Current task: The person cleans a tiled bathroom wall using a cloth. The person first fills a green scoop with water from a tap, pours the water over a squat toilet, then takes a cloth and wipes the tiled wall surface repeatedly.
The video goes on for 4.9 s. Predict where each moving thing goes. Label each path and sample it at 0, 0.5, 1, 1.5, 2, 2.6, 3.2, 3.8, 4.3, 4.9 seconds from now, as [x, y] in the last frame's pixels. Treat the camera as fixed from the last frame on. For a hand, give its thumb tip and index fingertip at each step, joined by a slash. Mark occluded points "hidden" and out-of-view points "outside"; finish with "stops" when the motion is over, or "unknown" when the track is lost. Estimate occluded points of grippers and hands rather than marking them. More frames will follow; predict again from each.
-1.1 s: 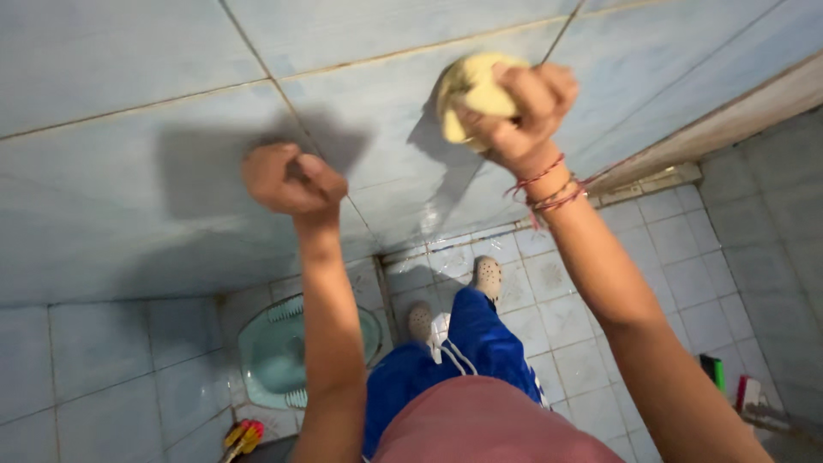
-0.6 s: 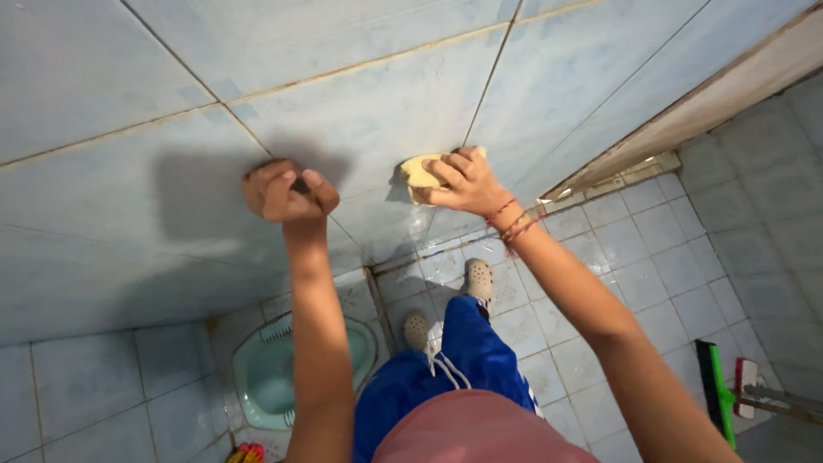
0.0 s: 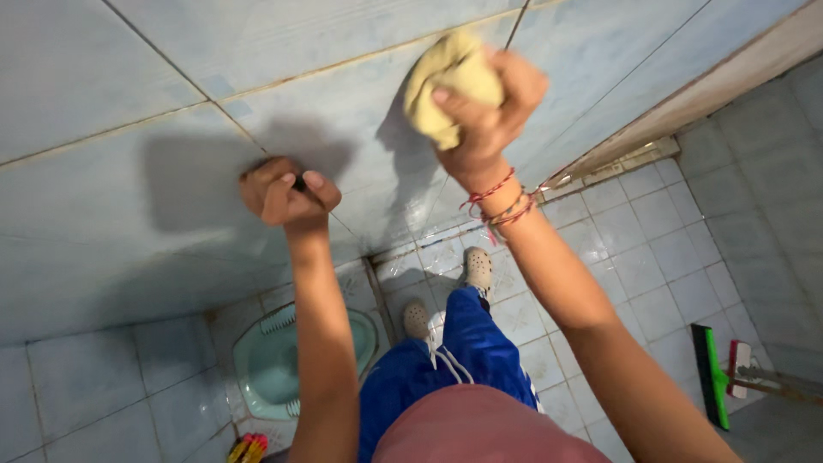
yellow cloth: [450, 85] [375, 192] [480, 142] [369, 219] [481, 151] [502, 151] [443, 185] [435, 182] [438, 173] [444, 186]
left hand: [308, 169]/[289, 178] [284, 184]/[265, 192] [305, 188]/[287, 196] [307, 207]/[288, 217] [239, 239]/[212, 240] [253, 263]/[222, 246] [275, 252]/[257, 228] [264, 227]/[247, 207] [267, 229]/[253, 206] [266, 221]/[249, 200]
right hand: [422, 94]/[449, 99] [374, 204]/[372, 209] [454, 143]/[470, 151] [370, 223]/[366, 227] [465, 150]/[479, 160] [471, 159]/[504, 154] [417, 194]/[446, 181] [419, 196]/[439, 184] [427, 179]/[456, 167] [434, 189]/[460, 184]

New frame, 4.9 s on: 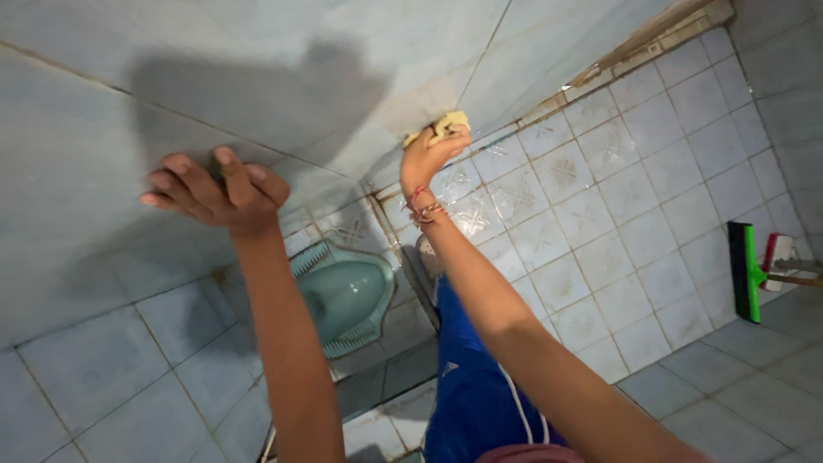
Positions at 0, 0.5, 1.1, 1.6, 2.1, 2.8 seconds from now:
yellow cloth: [441, 127] [413, 129] [405, 155] [394, 162] [372, 156] [432, 136]
left hand: [244, 173]/[222, 147] [259, 165]/[233, 142] [252, 169]/[237, 142] [255, 170]/[239, 143] [256, 167]/[236, 142] [234, 179]/[214, 157]
right hand: [430, 130]/[459, 124] [397, 138]/[425, 123] [381, 166]/[407, 156] [379, 165]/[411, 165] [352, 172]/[388, 153] [431, 134]/[454, 128]

